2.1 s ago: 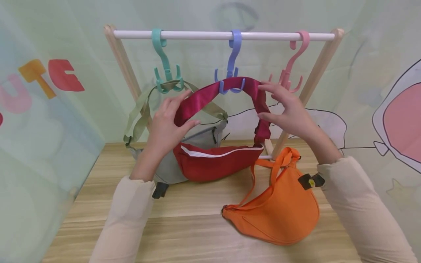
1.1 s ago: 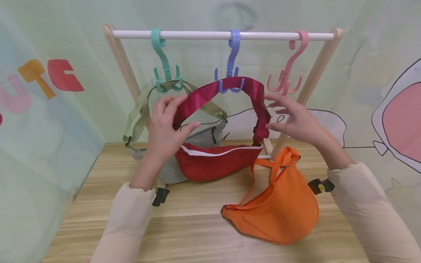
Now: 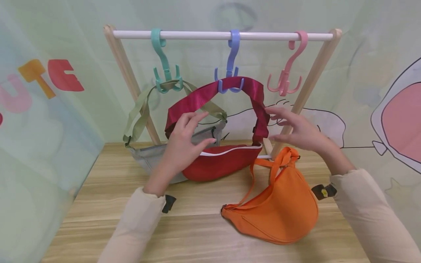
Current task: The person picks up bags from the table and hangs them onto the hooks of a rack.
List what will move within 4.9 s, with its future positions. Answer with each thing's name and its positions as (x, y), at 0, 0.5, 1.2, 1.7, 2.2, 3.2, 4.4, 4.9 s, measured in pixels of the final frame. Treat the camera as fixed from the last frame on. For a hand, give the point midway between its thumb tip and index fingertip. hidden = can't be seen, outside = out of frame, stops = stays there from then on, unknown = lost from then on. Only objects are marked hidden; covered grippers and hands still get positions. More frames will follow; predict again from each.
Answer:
left hand: (204, 128) (214, 145) (224, 167) (227, 176) (232, 189) (234, 201) stops
right hand: (259, 125) (258, 136) (257, 148) (258, 156) (255, 167) (247, 188) (242, 198) (243, 197)

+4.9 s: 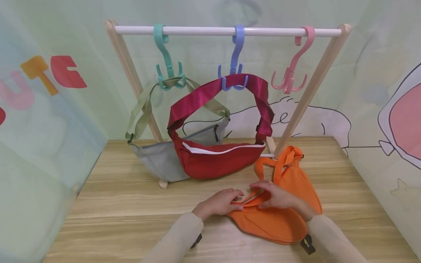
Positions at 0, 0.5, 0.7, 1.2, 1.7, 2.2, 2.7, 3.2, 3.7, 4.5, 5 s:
orange crossbody bag: (284, 210) (284, 210) (284, 210) (284, 210) (284, 210) (284, 210) (284, 210) (283, 210) (282, 210) (278, 208) (271, 208)
left hand: (235, 201) (235, 202) (236, 202) (236, 202) (239, 202) (241, 201) (239, 199) (237, 197) (234, 194) (231, 184) (227, 178)
right hand: (245, 196) (246, 196) (246, 196) (247, 196) (247, 196) (248, 195) (248, 194) (250, 195) (254, 193) (264, 182) (272, 178)

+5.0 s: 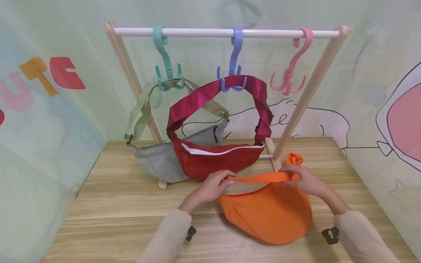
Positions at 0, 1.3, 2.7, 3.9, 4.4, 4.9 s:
orange crossbody bag: (270, 208) (262, 209) (261, 206) (264, 201) (263, 199) (261, 198)
left hand: (226, 179) (223, 168) (227, 155) (233, 142) stops
right hand: (271, 178) (280, 170) (290, 156) (295, 147) (301, 143) (304, 140)

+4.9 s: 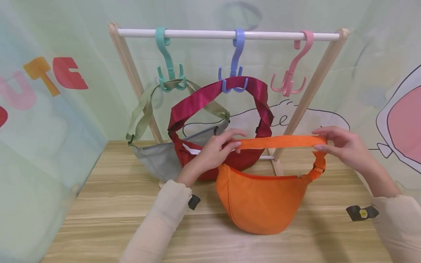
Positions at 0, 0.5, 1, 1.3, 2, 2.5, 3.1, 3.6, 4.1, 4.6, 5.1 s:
orange crossbody bag: (261, 198) (260, 194) (258, 191) (258, 191) (256, 185) (255, 180) (255, 171) (258, 169) (263, 164) (266, 161) (269, 158)
left hand: (236, 141) (236, 138) (235, 138) (235, 137) (236, 133) (239, 130) (242, 123) (247, 116) (254, 109) (258, 101) (259, 96)
right hand: (304, 141) (308, 140) (310, 141) (310, 139) (312, 138) (309, 132) (309, 123) (311, 113) (316, 102) (318, 92) (319, 85)

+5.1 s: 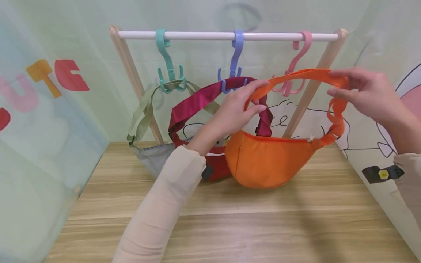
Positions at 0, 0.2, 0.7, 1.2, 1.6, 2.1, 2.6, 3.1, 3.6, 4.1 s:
left hand: (259, 96) (259, 96) (260, 95) (260, 96) (260, 97) (258, 101) (256, 106) (256, 111) (255, 116) (255, 120)
right hand: (317, 85) (317, 83) (315, 81) (311, 81) (309, 82) (309, 89) (309, 95) (306, 101) (303, 105) (301, 108)

